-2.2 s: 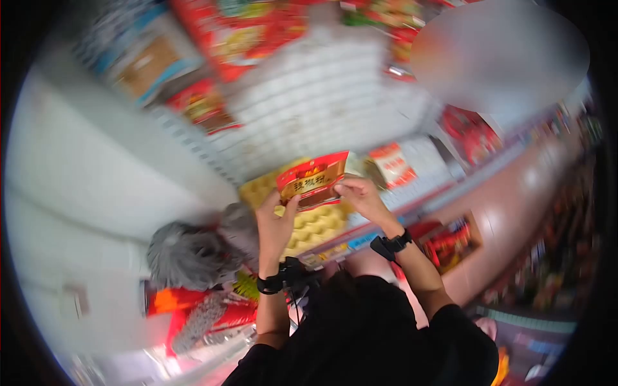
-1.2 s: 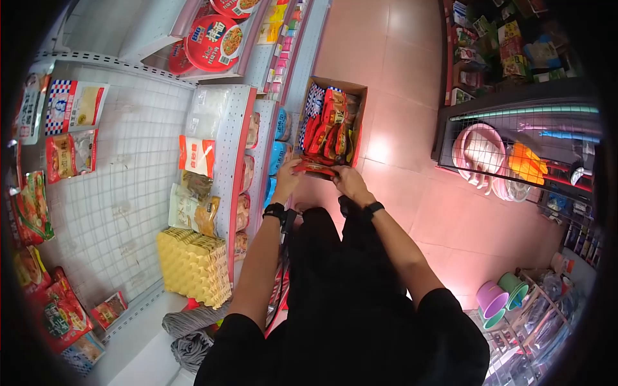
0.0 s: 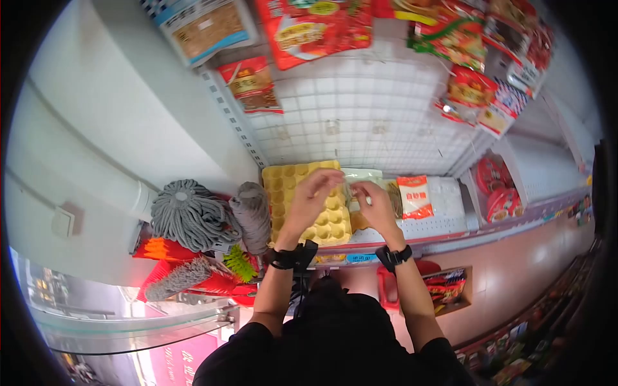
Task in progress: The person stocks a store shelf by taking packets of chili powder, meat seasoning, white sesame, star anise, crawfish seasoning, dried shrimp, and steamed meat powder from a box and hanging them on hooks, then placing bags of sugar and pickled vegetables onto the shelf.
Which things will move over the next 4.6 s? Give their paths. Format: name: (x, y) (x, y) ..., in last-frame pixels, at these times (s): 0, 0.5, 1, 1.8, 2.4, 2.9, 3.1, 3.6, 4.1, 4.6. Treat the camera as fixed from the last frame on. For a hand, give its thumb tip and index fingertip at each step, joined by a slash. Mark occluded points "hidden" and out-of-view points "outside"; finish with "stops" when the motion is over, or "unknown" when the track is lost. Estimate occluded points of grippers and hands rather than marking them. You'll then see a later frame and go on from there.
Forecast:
red chili powder packet: (251, 86) (245, 85) (230, 109) (435, 296) (431, 299) (436, 295) (431, 297) (423, 292) (430, 292) hidden
left hand: (333, 183)/(339, 176) (257, 155)/(261, 146) (232, 155)/(233, 147) (423, 290)/(425, 290) (416, 289)/(421, 290) (430, 287)/(439, 282) (429, 291)/(442, 287) (420, 289)/(417, 288) (427, 280)/(429, 280) (401, 230)/(409, 227)
right hand: (360, 192)/(356, 185) (267, 101)/(275, 97) (272, 123)/(275, 122) (430, 313)/(430, 312) (428, 310)/(429, 305) (431, 305)/(437, 300) (428, 302)/(430, 298) (420, 300)/(420, 301) (430, 303)/(429, 304) (403, 230)/(401, 225)

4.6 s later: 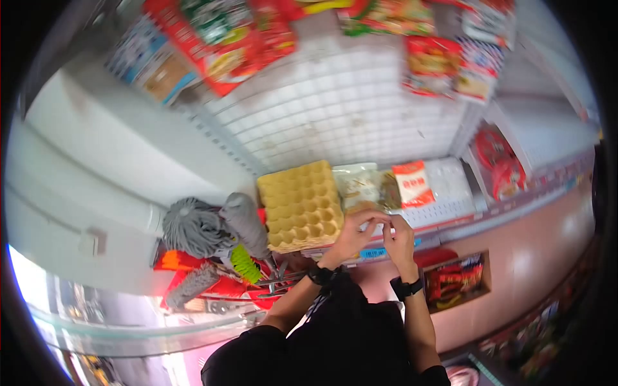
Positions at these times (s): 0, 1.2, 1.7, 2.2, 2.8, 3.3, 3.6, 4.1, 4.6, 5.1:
red and gold meat seasoning packet: (431, 67) (431, 67) (432, 67) (442, 83) (444, 215) (424, 314) (495, 314) (476, 313) (455, 309) (446, 306)
left hand: (378, 223)/(387, 218) (376, 173)/(384, 164) (424, 91)/(407, 66) (433, 92)/(430, 89) (432, 219)/(433, 217) (408, 305)/(407, 298) (441, 288)/(449, 281) (446, 297)/(452, 295) (435, 292)/(438, 293) (448, 300)/(451, 292)
right hand: (385, 222)/(383, 217) (429, 218)/(427, 213) (463, 93)/(470, 84) (467, 102)/(471, 98) (450, 239)/(450, 229) (428, 326)/(427, 324) (488, 323)/(484, 322) (472, 323)/(465, 323) (446, 315)/(444, 316) (441, 307)/(441, 311)

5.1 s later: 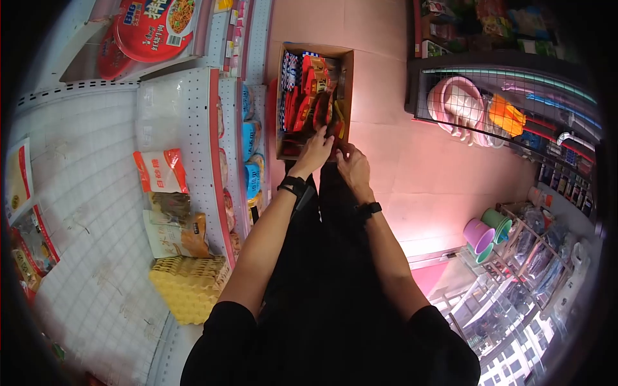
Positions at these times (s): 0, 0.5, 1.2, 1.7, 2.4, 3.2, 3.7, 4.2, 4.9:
red and gold meat seasoning packet: (33, 249) (33, 249) (33, 249) (33, 249) (30, 265) (320, 150) (367, 143) (338, 147) (350, 144)
left hand: (332, 135)/(324, 122) (337, 133)/(333, 138) (230, 219)/(225, 200) (78, 310)/(69, 308) (46, 311)/(44, 301) (271, 161)/(267, 150) (342, 122)/(340, 111) (309, 153)/(308, 150) (329, 159)/(335, 150)
right hand: (339, 151)/(346, 144) (336, 152)/(340, 152) (230, 203)/(218, 196) (112, 307)/(109, 305) (49, 268)/(34, 241) (337, 187)/(329, 159) (378, 140)/(379, 139) (342, 145)/(347, 148) (354, 138)/(359, 142)

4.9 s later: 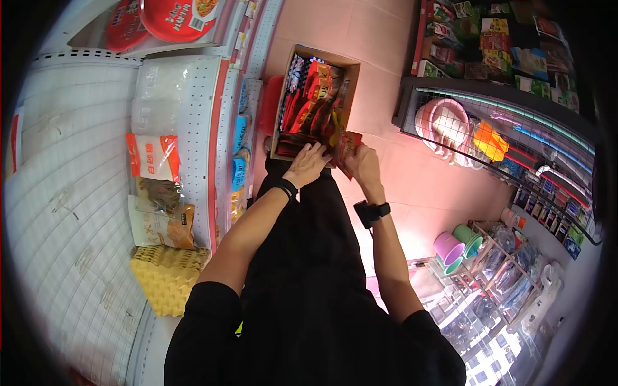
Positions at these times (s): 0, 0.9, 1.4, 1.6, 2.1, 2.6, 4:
red and gold meat seasoning packet: (346, 152) (330, 135) hidden hidden hidden hidden hidden
left hand: (322, 163)/(329, 155) (314, 159)/(314, 153) (313, 165)/(316, 155) (272, 164)/(271, 152) unknown
right hand: (351, 147)/(354, 151) (322, 148)/(326, 147) (321, 131)/(323, 131) (254, 136)/(260, 133) unknown

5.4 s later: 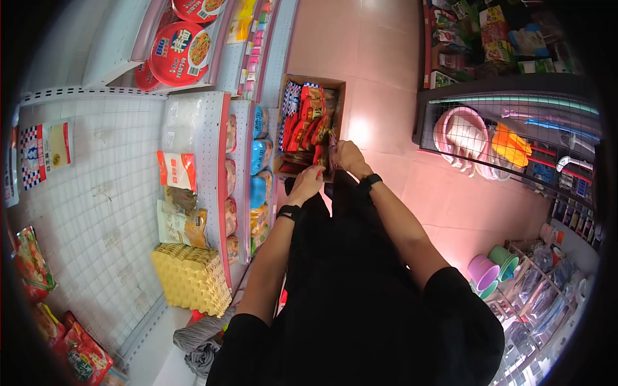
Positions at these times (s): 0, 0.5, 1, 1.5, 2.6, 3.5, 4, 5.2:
checkered white sesame packet: (333, 152) (338, 96) (314, 92) (313, 89) (314, 94) (304, 104) stops
left hand: (320, 174)/(323, 167) (329, 142)/(332, 127) (299, 148)/(301, 136) (308, 108)/(305, 91) (303, 114)/(311, 97) (119, 186)/(108, 173) (57, 176)/(45, 180) (50, 187)/(46, 180)
right hand: (331, 148)/(338, 151) (340, 101)/(349, 110) (296, 110)/(302, 110) (317, 108)/(319, 85) (320, 120)/(314, 108) (132, 156)/(125, 150) (54, 135)/(55, 127) (59, 132)/(62, 130)

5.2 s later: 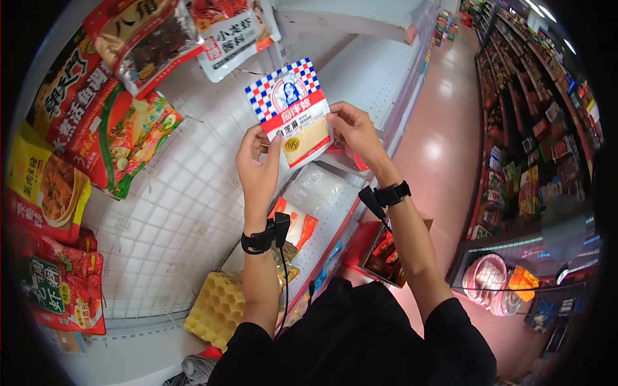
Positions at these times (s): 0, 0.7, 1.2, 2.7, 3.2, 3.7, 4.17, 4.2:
checkered white sesame packet: (292, 113) (391, 237) (409, 222) (404, 224) (404, 224) hidden hidden hidden
left hand: (277, 135)/(271, 124) (390, 241)/(386, 248) (400, 230)/(391, 226) (397, 250)/(399, 244) (338, 233)/(343, 223) (210, 243)/(216, 232) (226, 205)/(237, 197) (228, 202)/(239, 194)
right hand: (329, 116)/(324, 117) (405, 248)/(409, 240) (413, 240)/(418, 229) (406, 252)/(405, 242) (369, 234)/(359, 231) (269, 154)/(253, 151) (232, 73)/(226, 62) (228, 66)/(225, 54)

